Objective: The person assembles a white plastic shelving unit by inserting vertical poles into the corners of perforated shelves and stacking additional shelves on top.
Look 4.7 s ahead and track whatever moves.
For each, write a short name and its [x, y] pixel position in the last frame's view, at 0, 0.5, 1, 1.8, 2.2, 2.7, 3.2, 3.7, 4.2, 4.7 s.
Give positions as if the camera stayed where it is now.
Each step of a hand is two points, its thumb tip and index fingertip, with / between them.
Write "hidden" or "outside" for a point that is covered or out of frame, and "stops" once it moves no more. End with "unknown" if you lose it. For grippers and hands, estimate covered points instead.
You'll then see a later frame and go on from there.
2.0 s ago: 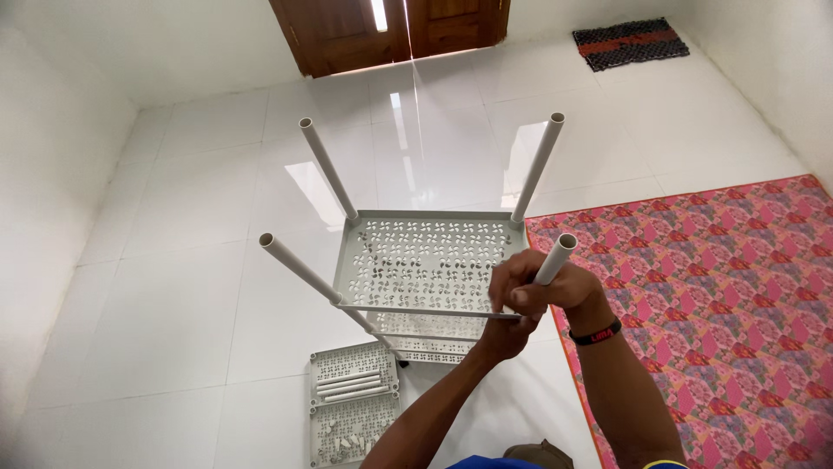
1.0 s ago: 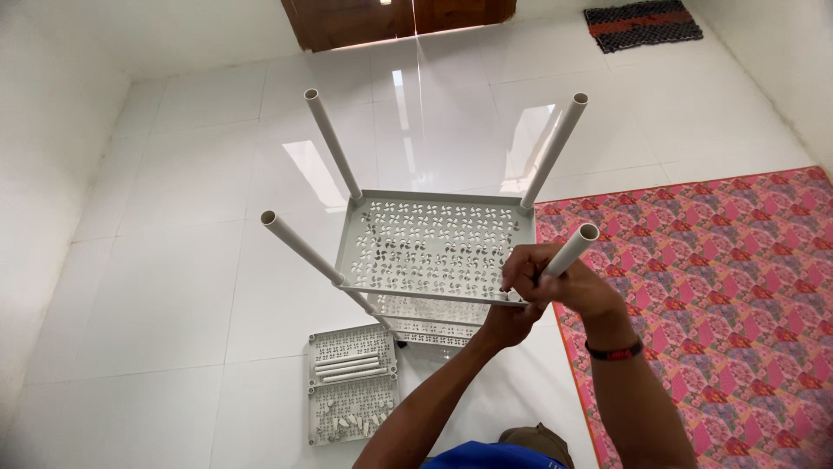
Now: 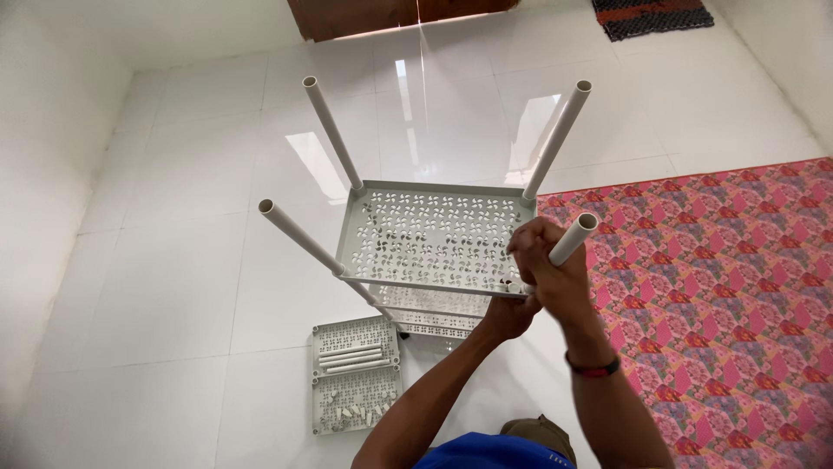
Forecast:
white plastic pole: [561, 253] [563, 255] [557, 258] [563, 252] [594, 222] [605, 233] [604, 254] stops
white plastic shelving unit: [437, 250] [441, 250] [435, 251] [446, 250] [462, 245] [470, 251] [495, 264] stops
left hand: [542, 294]/[537, 296] [546, 293]/[540, 294] [537, 295]/[536, 293] [364, 301]/[344, 295] [373, 276]/[358, 261] [377, 284]/[361, 264] [327, 308]/[333, 297] [267, 348]/[280, 343] [273, 360]/[286, 358] [299, 362]/[295, 358]
right hand: [524, 235]/[514, 246] [533, 261]/[527, 282] [537, 222]/[524, 232] [511, 266]/[547, 235] [532, 237]/[541, 214] [538, 256]/[586, 230] [439, 335]/[445, 329] [349, 353]/[346, 341] [352, 343]/[355, 336] [378, 355]/[390, 349]

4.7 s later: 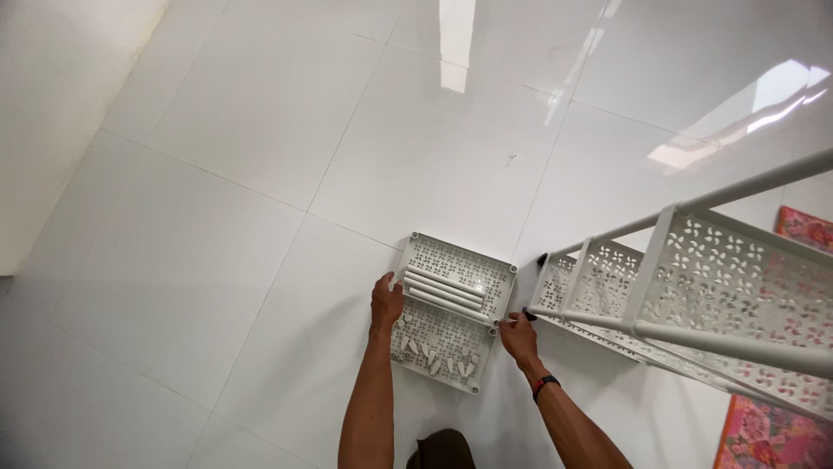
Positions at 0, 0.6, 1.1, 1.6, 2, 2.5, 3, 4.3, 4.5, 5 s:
perforated shelf tray with spare poles: [454, 279] [453, 275] [447, 269] [454, 322] [533, 421] outside outside hidden hidden hidden
left hand: [399, 277]/[392, 268] [395, 280]/[392, 271] [382, 275]/[381, 265] [379, 348]/[378, 311] [439, 467]/[437, 405] outside outside unknown
right hand: [497, 315]/[509, 310] [498, 305]/[501, 295] [502, 302]/[507, 290] [531, 360]/[539, 331] outside/[652, 438] outside outside unknown

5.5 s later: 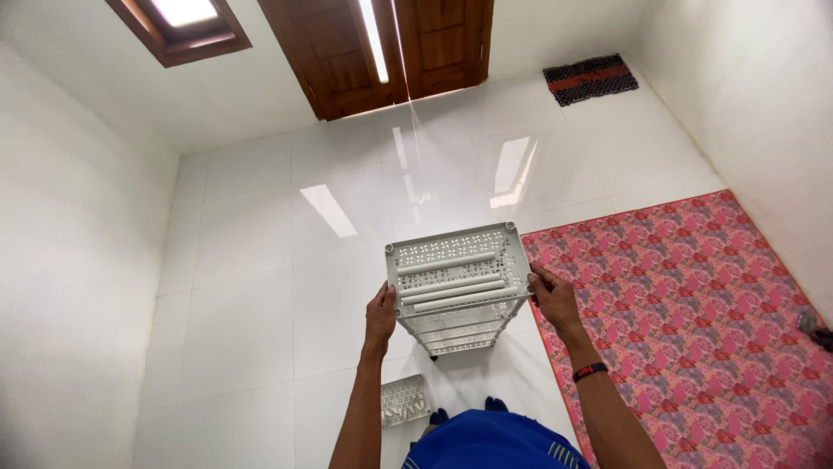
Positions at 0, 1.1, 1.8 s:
left hand: [392, 287]/[393, 279] [385, 292]/[403, 289] [382, 299]/[404, 300]
right hand: [530, 276]/[528, 266] [534, 271]/[521, 280] [532, 271]/[520, 287]

